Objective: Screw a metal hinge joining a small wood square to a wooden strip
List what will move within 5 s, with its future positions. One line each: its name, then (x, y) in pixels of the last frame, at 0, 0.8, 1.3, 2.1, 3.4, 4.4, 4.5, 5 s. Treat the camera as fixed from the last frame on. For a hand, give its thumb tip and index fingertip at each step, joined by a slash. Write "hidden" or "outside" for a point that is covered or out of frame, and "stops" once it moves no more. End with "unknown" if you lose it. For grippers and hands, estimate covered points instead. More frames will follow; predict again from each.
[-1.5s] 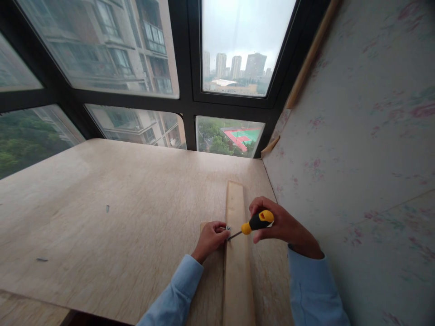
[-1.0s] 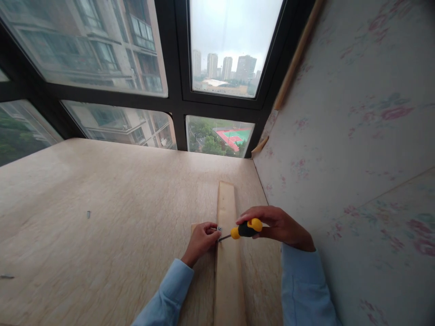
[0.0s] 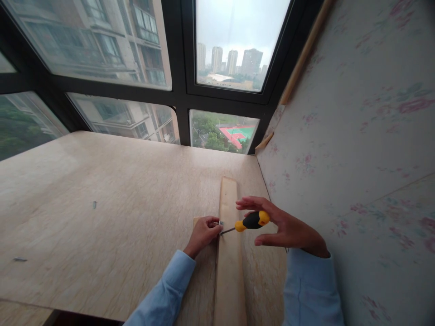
right hand: (255, 245)/(243, 200) (259, 235)/(244, 217) (251, 233)/(235, 212) (249, 234)/(235, 203) (245, 239)/(235, 201) (254, 230)/(240, 203) (250, 231)/(239, 214) (248, 241)/(236, 207)

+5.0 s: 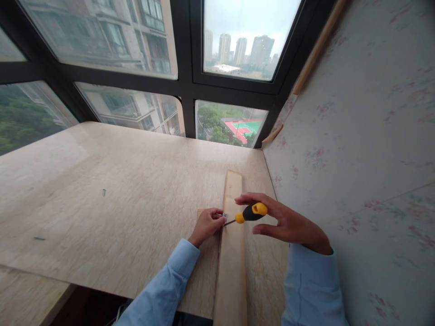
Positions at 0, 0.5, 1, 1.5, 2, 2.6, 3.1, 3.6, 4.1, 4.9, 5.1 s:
right hand: (252, 232)/(241, 199) (246, 231)/(252, 204) (245, 230)/(249, 207) (257, 222)/(242, 203) (242, 230)/(243, 199) (242, 224)/(244, 196) (252, 225)/(243, 209) (251, 230)/(244, 188) (245, 223)/(253, 204) (243, 226)/(243, 192) (257, 223)/(245, 197)

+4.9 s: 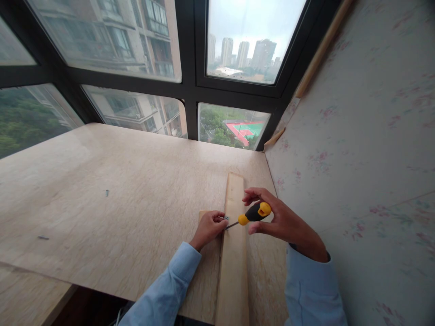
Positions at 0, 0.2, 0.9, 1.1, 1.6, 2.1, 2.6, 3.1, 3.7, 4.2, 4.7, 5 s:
right hand: (246, 230)/(246, 195) (260, 226)/(248, 200) (258, 227)/(250, 192) (252, 228)/(249, 208) (258, 225)/(251, 188) (244, 227)/(246, 196) (244, 225)/(258, 208) (254, 231)/(247, 214) (254, 229)/(242, 205) (240, 218)/(253, 207) (241, 217)/(250, 205) (248, 218)/(258, 201)

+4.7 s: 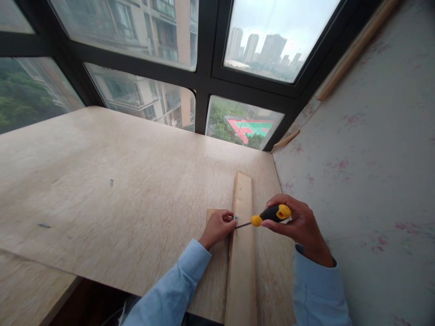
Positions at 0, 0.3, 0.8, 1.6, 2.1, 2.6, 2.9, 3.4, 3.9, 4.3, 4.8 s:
yellow and black screwdriver: (265, 216) (269, 217) (294, 228) (271, 231) (267, 221) (268, 229) stops
right hand: (260, 220)/(269, 208) (266, 222)/(277, 205) (295, 210)/(301, 202) (262, 214)/(266, 217) (262, 220)/(268, 212) (236, 238)/(245, 220) (230, 233)/(245, 215) (233, 229)/(242, 214) (234, 229)/(241, 215) (236, 229)/(243, 215) (237, 231)/(244, 216)

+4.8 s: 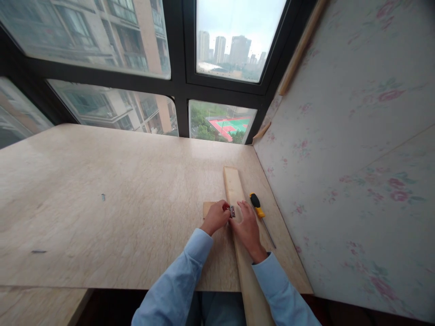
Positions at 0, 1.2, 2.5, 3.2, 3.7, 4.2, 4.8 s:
small wood square: (207, 208) (207, 208) (211, 212) (212, 214) (214, 218) stops
left hand: (226, 212)/(229, 210) (167, 215)/(172, 208) (213, 221)/(212, 197) (215, 224)/(211, 200) (217, 228)/(214, 205) (219, 228)/(215, 205) (216, 221)/(212, 204)
right hand: (232, 216)/(237, 203) (232, 217)/(234, 206) (231, 218)/(227, 207) (231, 216)/(228, 208) (231, 216)/(228, 209) (233, 224)/(229, 210) (233, 206)/(228, 198)

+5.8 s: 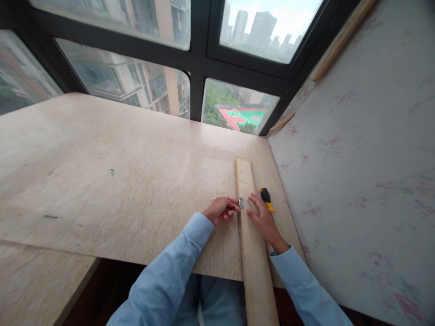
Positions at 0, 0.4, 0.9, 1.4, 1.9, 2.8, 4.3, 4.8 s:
small wood square: (219, 205) (219, 205) (219, 205) (219, 205) (219, 205) (219, 205) (228, 203) (230, 205)
left hand: (234, 208)/(237, 202) (233, 208)/(238, 203) (234, 208)/(238, 203) (235, 207)/(238, 204) (236, 208)/(239, 205) (234, 209)/(237, 205) (231, 216)/(228, 188) (230, 200)/(226, 194)
right hand: (249, 208)/(247, 198) (249, 209)/(247, 199) (249, 209)/(247, 199) (249, 209)/(247, 199) (249, 209)/(247, 199) (237, 207)/(237, 202) (241, 208)/(238, 198) (241, 208)/(237, 198)

